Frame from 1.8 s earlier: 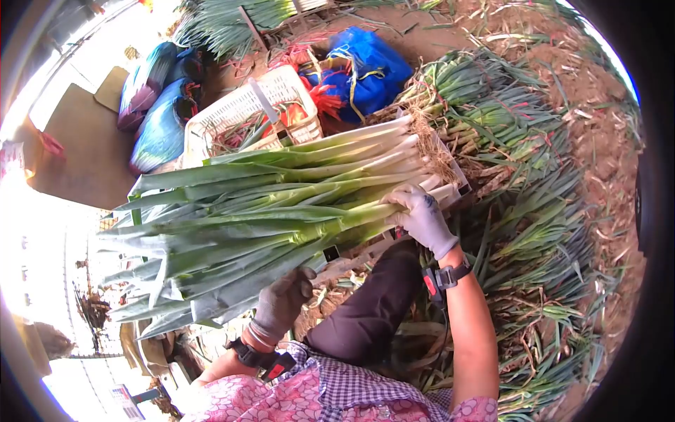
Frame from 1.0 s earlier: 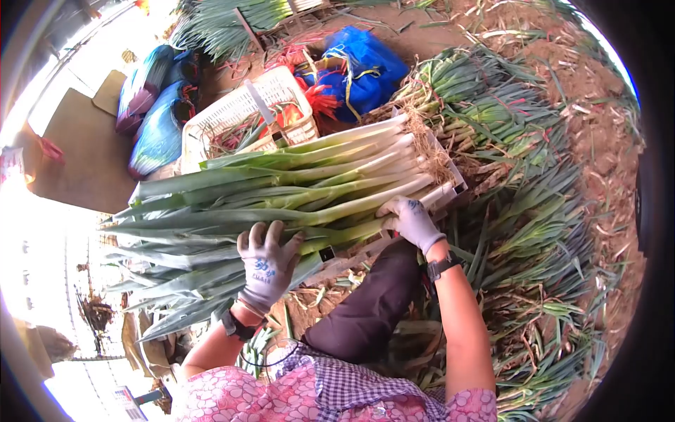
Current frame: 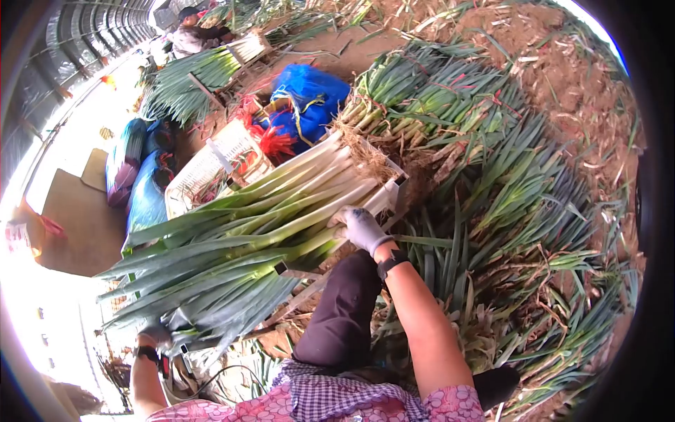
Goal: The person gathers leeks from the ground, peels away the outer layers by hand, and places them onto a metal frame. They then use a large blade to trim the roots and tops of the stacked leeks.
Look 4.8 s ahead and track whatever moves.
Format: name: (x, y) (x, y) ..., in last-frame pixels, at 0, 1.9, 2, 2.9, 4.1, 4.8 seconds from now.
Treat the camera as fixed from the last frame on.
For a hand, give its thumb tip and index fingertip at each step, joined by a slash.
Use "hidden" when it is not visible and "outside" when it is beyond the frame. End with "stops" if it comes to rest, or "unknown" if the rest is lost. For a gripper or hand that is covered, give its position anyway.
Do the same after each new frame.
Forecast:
large bunch of leek peelings: hidden (433, 348) (422, 349) (467, 294) hidden hidden
left hand: (175, 343)/(171, 337) (392, 327)/(398, 317) (391, 323)/(397, 313) (473, 279)/(482, 267) unknown
right hand: (335, 234)/(332, 223) (480, 347)/(473, 346) unknown

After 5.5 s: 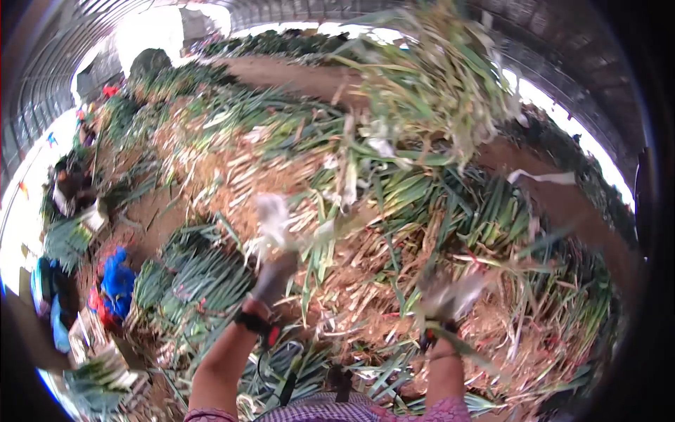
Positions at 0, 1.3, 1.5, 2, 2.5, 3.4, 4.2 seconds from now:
small handful of dry leek peelings: hidden hidden hidden hidden (280, 392) (280, 392) (272, 406)

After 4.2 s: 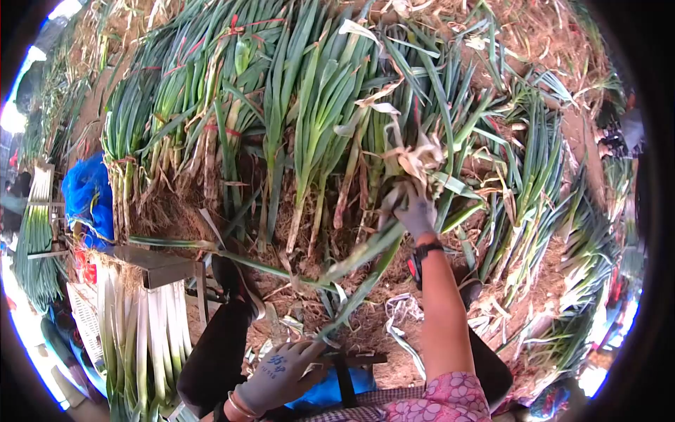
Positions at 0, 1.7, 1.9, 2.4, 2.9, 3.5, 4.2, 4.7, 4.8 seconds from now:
slender leek: hidden (321, 325) (255, 355) outside (236, 370) (197, 351) (226, 358) (209, 335) (194, 337)
left hand: (326, 373)/(324, 344) (305, 368)/(315, 359) (261, 363)/(278, 349) outside (229, 372)/(255, 362) (177, 345)/(195, 337) (206, 354)/(219, 329) (185, 321)/(195, 312) (168, 321)/(177, 316)
right hand: (392, 213)/(404, 183) (345, 385)/(343, 376) (333, 408)/(329, 398) (332, 369)/(332, 359) (292, 389)/(284, 375) (269, 382)/(273, 375) (261, 394)/(262, 379) (295, 404)/(298, 392) (342, 390)/(343, 381)

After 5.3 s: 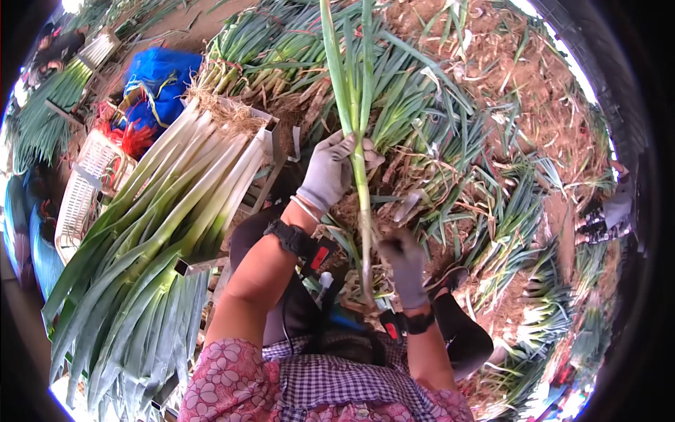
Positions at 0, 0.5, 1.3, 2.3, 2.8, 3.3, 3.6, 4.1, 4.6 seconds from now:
slender leek: (358, 153) (356, 156) (365, 148) (340, 162) (374, 182) (601, 319) (555, 371) (537, 416) hidden
left hand: (351, 135)/(362, 132) (348, 132)/(357, 129) (366, 150)/(372, 147) (336, 142)/(341, 140) (375, 173)/(380, 172) (572, 330)/(581, 313) (497, 290)/(499, 284) (479, 292)/(479, 290) (451, 281)/(451, 280)
right hand: (381, 241)/(388, 234) (383, 231)/(397, 222) (372, 228)/(380, 207) (367, 267)/(363, 259) (400, 273)/(404, 261) (553, 372)/(550, 367) (534, 377)/(535, 375) outside outside

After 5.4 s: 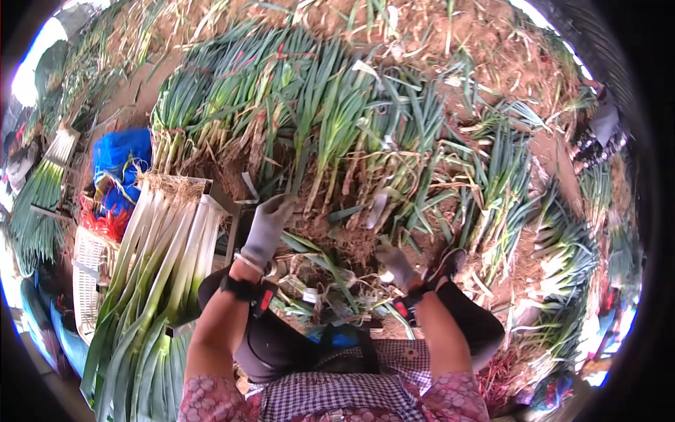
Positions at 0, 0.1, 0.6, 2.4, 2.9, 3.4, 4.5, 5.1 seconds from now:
thick leek with broad leaves: hidden hidden hidden (279, 188) (268, 195) (247, 197) (277, 205) (269, 212)
left hand: (291, 206)/(298, 204) (285, 197)/(295, 193) (280, 201)/(288, 192) (275, 183)/(285, 176) (266, 187)/(273, 178) (242, 182)/(249, 176) (270, 198)/(284, 182) (253, 201)/(280, 187)
right hand: (380, 252)/(375, 246) (357, 241)/(356, 236) (353, 212)/(369, 191) (335, 270)/(334, 254) (286, 236)/(286, 229) (353, 307)/(357, 291) (300, 225)/(302, 214) (302, 235)/(299, 228)

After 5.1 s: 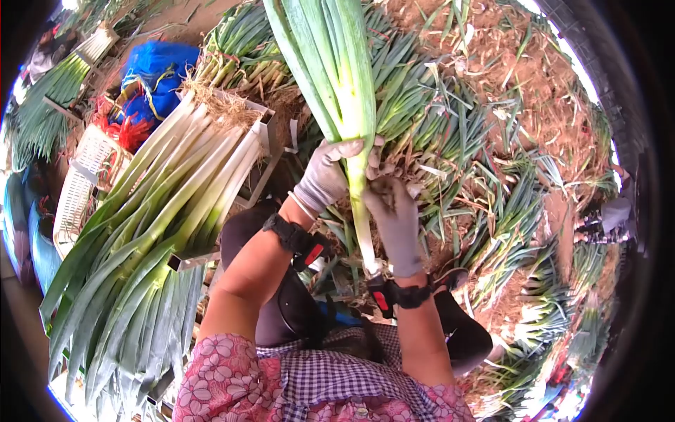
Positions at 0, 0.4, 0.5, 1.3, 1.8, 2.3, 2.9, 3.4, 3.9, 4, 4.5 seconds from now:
thick leek with broad leaves: (355, 160) (352, 159) (350, 156) (369, 150) (362, 159) (327, 145) (344, 148) (359, 149) (356, 150) (354, 150) (360, 139)
left hand: (354, 141)/(375, 139) (349, 138)/(372, 137) (351, 137)/(373, 137) (369, 147)/(370, 124) (370, 141)/(359, 126) (336, 126)/(333, 123) (366, 145)/(362, 149) (375, 138)/(378, 145) (375, 145)/(375, 152) (374, 145)/(372, 153) (380, 134)/(385, 139)
right hand: (377, 194)/(376, 187) (383, 197)/(385, 203) (365, 187)/(366, 189) (371, 189)/(384, 174) (362, 198)/(381, 179) (401, 231)/(397, 225) (384, 263)/(383, 268) (396, 271)/(407, 253) (409, 258)/(406, 247) (400, 266)/(398, 249) (429, 277)/(432, 262)

